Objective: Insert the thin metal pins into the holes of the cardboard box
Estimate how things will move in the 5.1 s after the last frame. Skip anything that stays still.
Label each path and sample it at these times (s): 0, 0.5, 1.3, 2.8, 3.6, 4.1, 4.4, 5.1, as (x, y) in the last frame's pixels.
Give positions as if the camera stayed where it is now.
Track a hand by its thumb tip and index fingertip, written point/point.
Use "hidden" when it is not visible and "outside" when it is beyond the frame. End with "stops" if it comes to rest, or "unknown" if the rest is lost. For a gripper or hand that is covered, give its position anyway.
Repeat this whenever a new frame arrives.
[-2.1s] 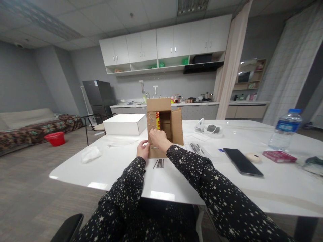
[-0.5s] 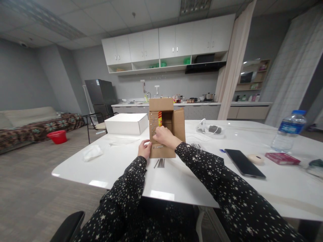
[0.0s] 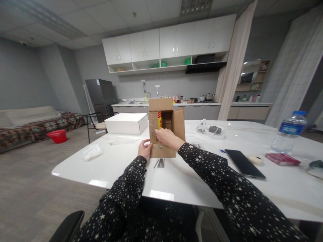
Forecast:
thin metal pin: hidden hidden (157, 137) (156, 136) (157, 137) (170, 143) (172, 143) (175, 143)
left hand: (154, 143)/(150, 141) (154, 144)/(150, 141) (154, 144)/(149, 141) (155, 143)/(149, 142) (155, 142)/(149, 142) (153, 143)/(147, 143) (155, 144)/(148, 145) (156, 152)/(153, 147)
right hand: (159, 136)/(158, 135) (157, 135)/(158, 135) (160, 136)/(161, 137) (159, 135)/(160, 136) (159, 132)/(160, 137) (173, 138)/(176, 142) (177, 140)/(178, 142) (177, 141)/(180, 143)

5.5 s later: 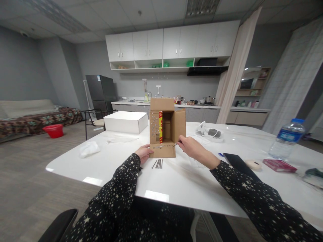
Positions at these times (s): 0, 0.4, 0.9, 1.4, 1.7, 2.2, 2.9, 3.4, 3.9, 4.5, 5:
right hand: (178, 143)/(181, 145) (178, 143)/(181, 145) (178, 145)/(179, 146) (181, 147)/(179, 148) (177, 148)/(175, 148) (174, 148)/(173, 148) (176, 149)/(175, 149) (175, 148)/(173, 148) (173, 146)/(173, 148) (175, 144)/(175, 147) (173, 142)/(172, 145)

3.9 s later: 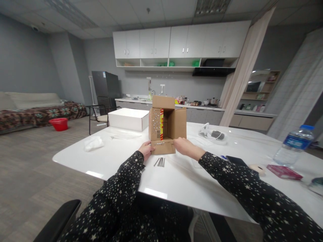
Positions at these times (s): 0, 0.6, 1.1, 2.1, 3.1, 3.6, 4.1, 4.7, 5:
thin metal pin: hidden hidden hidden (177, 123) (187, 114) (183, 112) stops
left hand: (156, 150)/(157, 142) (156, 149)/(157, 141) (156, 146)/(156, 140) (152, 123)/(157, 126) (152, 127)/(152, 138) (177, 129)/(180, 130) stops
right hand: (177, 145)/(176, 147) (178, 143)/(179, 146) (177, 141)/(176, 143) (176, 122)/(176, 124) (185, 116)/(184, 116) (182, 111)/(180, 114) (182, 114)/(180, 114) stops

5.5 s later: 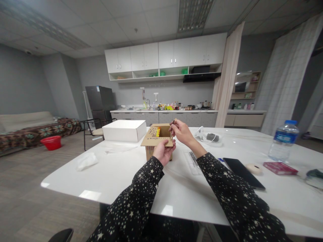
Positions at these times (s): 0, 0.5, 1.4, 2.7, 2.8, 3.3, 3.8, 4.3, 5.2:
thin metal pin: (172, 124) (172, 124) (171, 125) (172, 126) (172, 126) (171, 127) (170, 128) stops

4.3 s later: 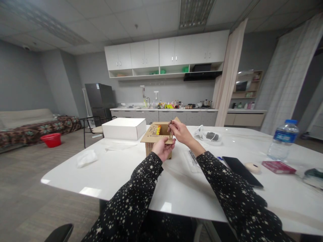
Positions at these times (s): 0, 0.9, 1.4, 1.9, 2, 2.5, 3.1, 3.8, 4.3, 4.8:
thin metal pin: (170, 126) (169, 128) (168, 129) (167, 129) (169, 129) (168, 129) (168, 129) (168, 128) (168, 130) (167, 133)
right hand: (171, 125)/(170, 127) (169, 126)/(168, 128) (169, 126)/(168, 128) (168, 126)/(167, 128) (169, 126)/(167, 128) (169, 126)/(167, 129) (168, 126)/(167, 129) (168, 129)/(166, 131) (168, 125)/(165, 123) (168, 131)/(164, 129)

